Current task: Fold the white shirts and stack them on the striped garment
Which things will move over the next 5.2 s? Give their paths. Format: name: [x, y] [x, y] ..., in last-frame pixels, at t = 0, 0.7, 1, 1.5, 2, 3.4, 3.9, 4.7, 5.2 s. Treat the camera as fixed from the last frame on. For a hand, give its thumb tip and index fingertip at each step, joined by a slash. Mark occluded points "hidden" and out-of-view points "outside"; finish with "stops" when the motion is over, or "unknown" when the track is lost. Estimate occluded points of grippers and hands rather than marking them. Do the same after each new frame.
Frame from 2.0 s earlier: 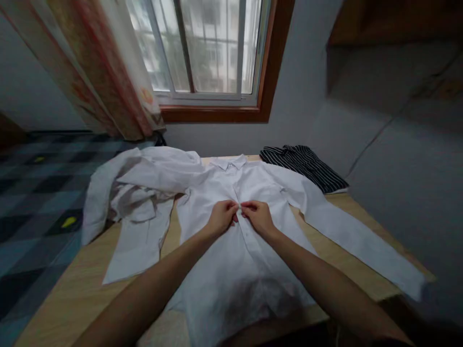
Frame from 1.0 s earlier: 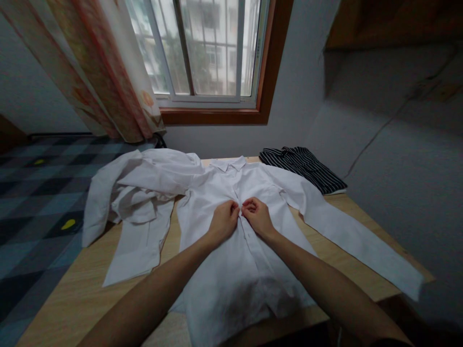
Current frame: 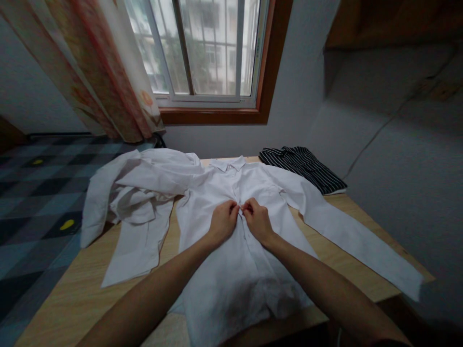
white long-sleeved button-up shirt: [241, 232] [240, 232] [240, 232] [240, 233] [239, 229] [243, 216] [248, 213] [246, 229] [244, 230]
left hand: [238, 207]/[239, 213] [236, 206]/[238, 211] [237, 207]/[238, 212] [234, 208]/[235, 206] [230, 210]/[227, 193] [199, 232]/[214, 224] [169, 195]/[196, 197] [243, 242]/[244, 221] [242, 239]/[241, 234]
right hand: [245, 209]/[243, 210] [243, 206]/[241, 208] [242, 206]/[243, 210] [245, 207]/[242, 207] [249, 201]/[255, 188] [295, 220]/[282, 221] [342, 189]/[323, 200] [256, 247]/[252, 234] [250, 239]/[251, 234]

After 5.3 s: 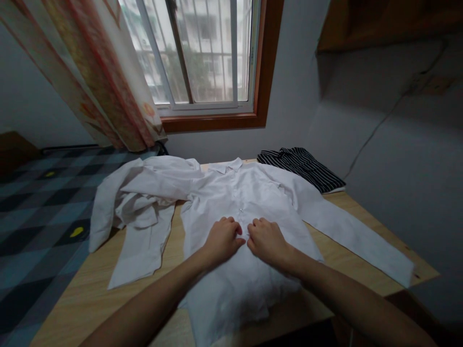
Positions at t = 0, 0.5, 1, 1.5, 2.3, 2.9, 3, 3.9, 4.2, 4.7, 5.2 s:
left hand: [243, 240]/[242, 236] [245, 236]/[243, 239] [244, 233]/[244, 237] [244, 234]/[242, 241] [245, 234]/[244, 239] [245, 229]/[242, 238] [245, 228]/[242, 237] [246, 229]/[243, 234] [246, 230]/[243, 235] [241, 222]/[243, 217] [237, 273]/[241, 235]
right hand: [251, 238]/[251, 235] [253, 231]/[253, 232] [254, 232]/[252, 230] [251, 234]/[249, 233] [247, 236]/[249, 234] [252, 233]/[253, 239] [252, 232]/[252, 237] [251, 227]/[251, 229] [251, 230]/[252, 231] [259, 217]/[257, 212] [270, 236]/[266, 217]

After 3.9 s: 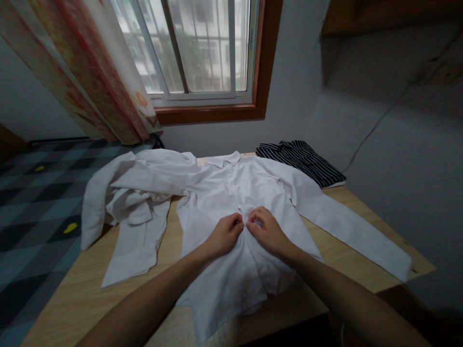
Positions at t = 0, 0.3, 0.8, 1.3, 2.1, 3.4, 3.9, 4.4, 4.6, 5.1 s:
white long-sleeved button-up shirt: [242, 225] [243, 225] [244, 225] [243, 224] [232, 237] [283, 253] [267, 207] [248, 222] [231, 205] [231, 210]
left hand: [243, 225]/[240, 230] [243, 226]/[240, 232] [238, 218]/[241, 213] [234, 270]/[238, 231] [240, 212]/[241, 203] [300, 226]/[301, 222] [208, 188]/[211, 181] [178, 184]/[184, 181] [180, 165]/[170, 156] [186, 209]/[177, 200]
right hand: [249, 224]/[249, 225] [248, 226]/[250, 227] [256, 213]/[255, 208] [268, 232]/[264, 213] [252, 249]/[253, 252] unknown

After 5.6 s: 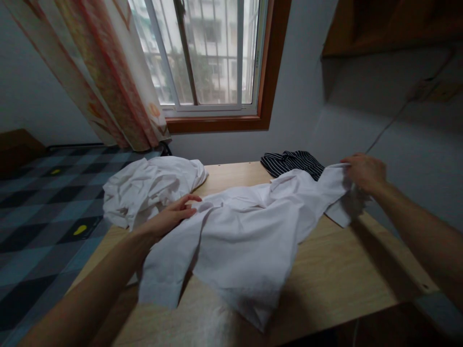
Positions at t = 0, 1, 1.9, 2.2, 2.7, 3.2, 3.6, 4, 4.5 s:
white long-sleeved button-up shirt: [250, 231] [243, 239] [248, 231] [241, 234] [240, 234] [246, 228] [248, 215] [249, 215] [253, 223]
right hand: [348, 168]/[340, 164] [240, 171]/[236, 156] [271, 246]/[262, 220] [270, 249]/[259, 224] [303, 171]/[307, 162] [310, 176]/[306, 175] [300, 160]/[304, 150] [294, 236]/[285, 216] [331, 252]/[330, 252]

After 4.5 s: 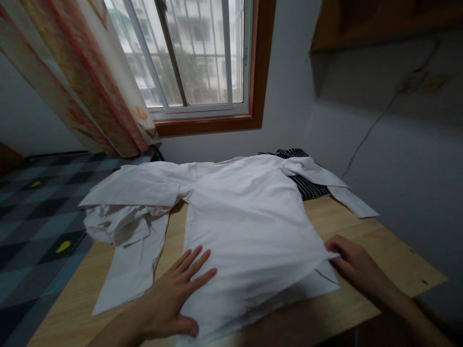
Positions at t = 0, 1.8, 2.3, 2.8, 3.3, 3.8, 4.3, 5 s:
white long-sleeved button-up shirt: [247, 229] hidden [242, 235] [238, 241] [243, 239] [243, 239] [242, 238] [242, 234]
right hand: [329, 254]/[328, 254] [268, 238]/[261, 234] [262, 233]/[259, 234] [247, 181]/[234, 188] [250, 211]/[251, 194] [264, 187]/[259, 179] [256, 231]/[266, 231] [274, 251]/[253, 223]

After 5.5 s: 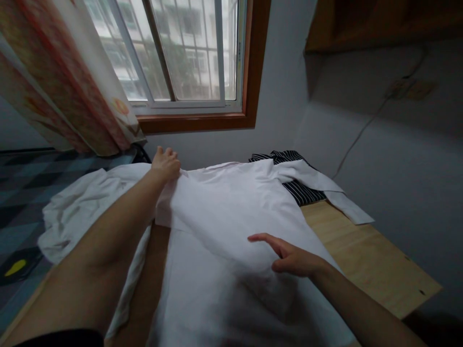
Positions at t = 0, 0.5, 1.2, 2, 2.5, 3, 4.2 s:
white long-sleeved button-up shirt: [237, 239] [237, 242] [238, 246] [236, 247] [237, 246] hidden [246, 248]
right hand: [272, 271]/[250, 240] [263, 242]/[261, 229] [260, 254]/[253, 237] [256, 322]/[240, 273] [323, 190]/[324, 186] unknown

